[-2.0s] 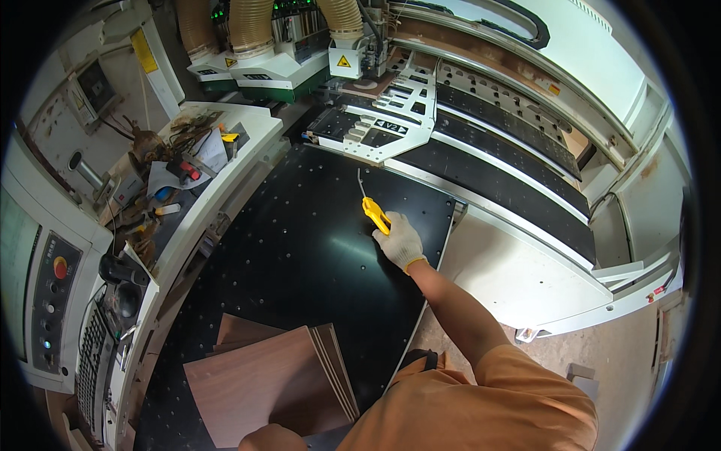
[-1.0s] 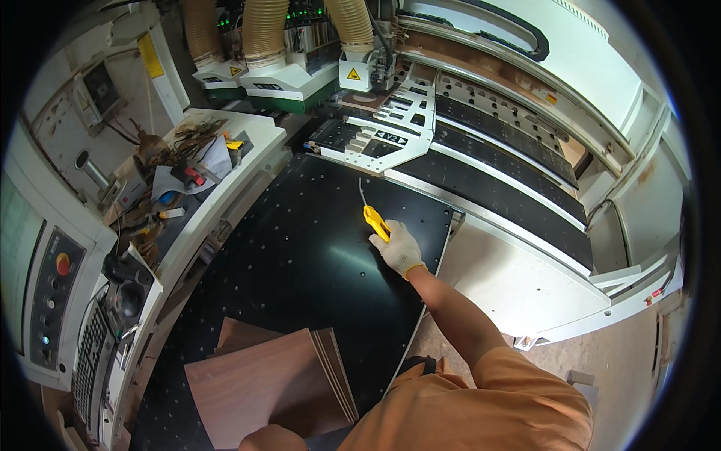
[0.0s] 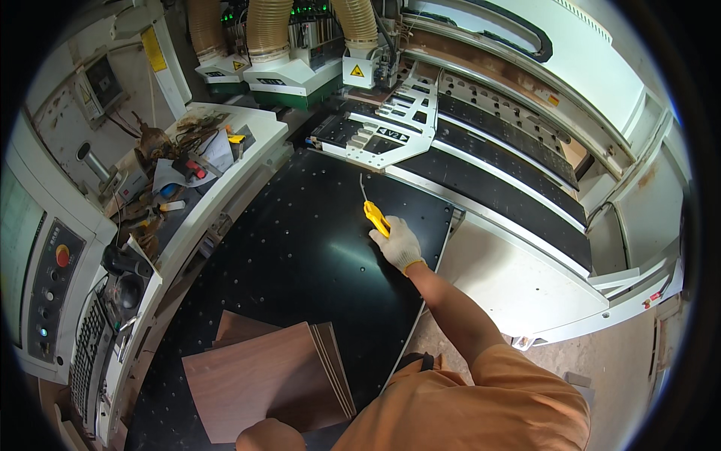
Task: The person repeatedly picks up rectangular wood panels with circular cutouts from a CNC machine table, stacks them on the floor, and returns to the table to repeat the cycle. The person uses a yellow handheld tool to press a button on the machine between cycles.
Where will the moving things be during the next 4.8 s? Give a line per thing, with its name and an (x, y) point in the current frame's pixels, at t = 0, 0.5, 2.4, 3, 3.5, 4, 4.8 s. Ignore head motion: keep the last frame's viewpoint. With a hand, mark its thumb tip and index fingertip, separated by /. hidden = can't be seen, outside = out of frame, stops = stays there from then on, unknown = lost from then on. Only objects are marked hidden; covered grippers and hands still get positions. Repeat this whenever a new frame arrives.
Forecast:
brown wood panel with circular cutout: hidden hidden (326, 145) (280, 191) (339, 256) (347, 265) (333, 275)
plain brown wood panel: (259, 379) (259, 379) (259, 379) (267, 389) (270, 390) (267, 384) (306, 182)
right hand: (373, 233)/(388, 219) (373, 233)/(388, 219) (377, 196)/(380, 184) (289, 203)/(283, 192) (355, 296)/(347, 270) (262, 356)/(268, 338) (310, 195)/(313, 197)

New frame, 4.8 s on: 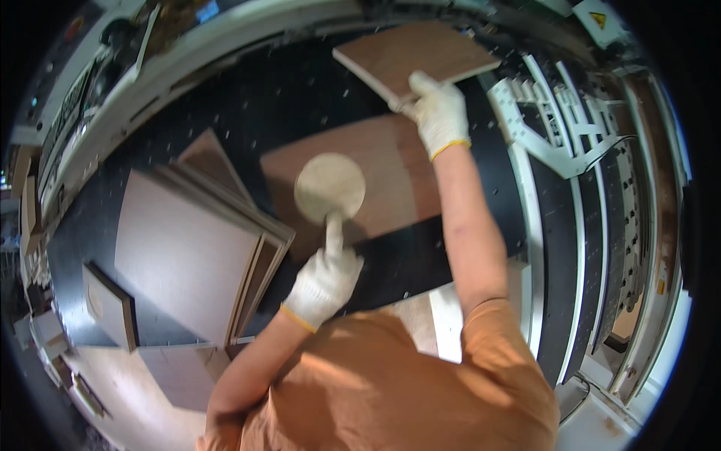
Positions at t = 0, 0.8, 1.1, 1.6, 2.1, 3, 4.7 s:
brown wood panel with circular cutout: (355, 180) (368, 184) (372, 185) (375, 186) (373, 184) (435, 244) hidden
plain brown wood panel: (415, 59) (470, 39) (462, 47) (461, 82) (461, 82) hidden hidden
left hand: (356, 258)/(340, 259) (366, 277)/(349, 286) (370, 274)/(351, 283) (369, 279)/(353, 289) (364, 275)/(348, 286) (398, 317)/(379, 318) (280, 434)/(295, 437)
right hand: (412, 78)/(414, 83) (423, 74)/(454, 53) (424, 69)/(455, 49) (410, 102)/(438, 49) (383, 175)/(409, 123) (457, 279)/(469, 269) (186, 410)/(173, 408)

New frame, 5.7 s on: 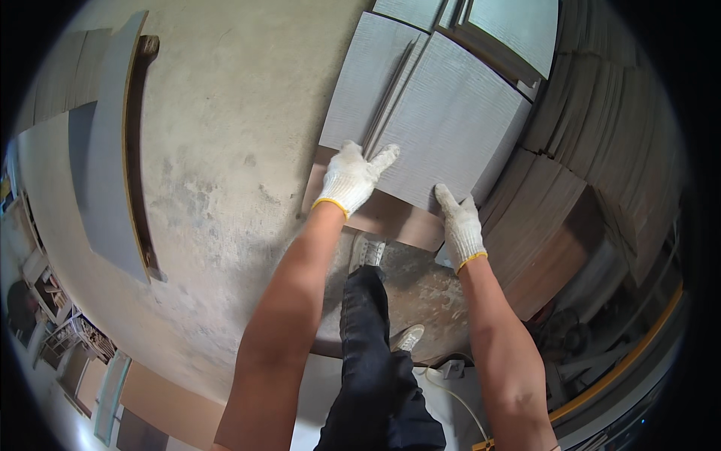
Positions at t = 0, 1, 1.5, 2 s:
stack of light grey panels: (445, 124) (459, 386) outside outside
left hand: (397, 152)/(353, 151) (364, 390)/(332, 376) outside outside
right hand: (436, 184)/(447, 187) (446, 381)/(440, 339) outside outside

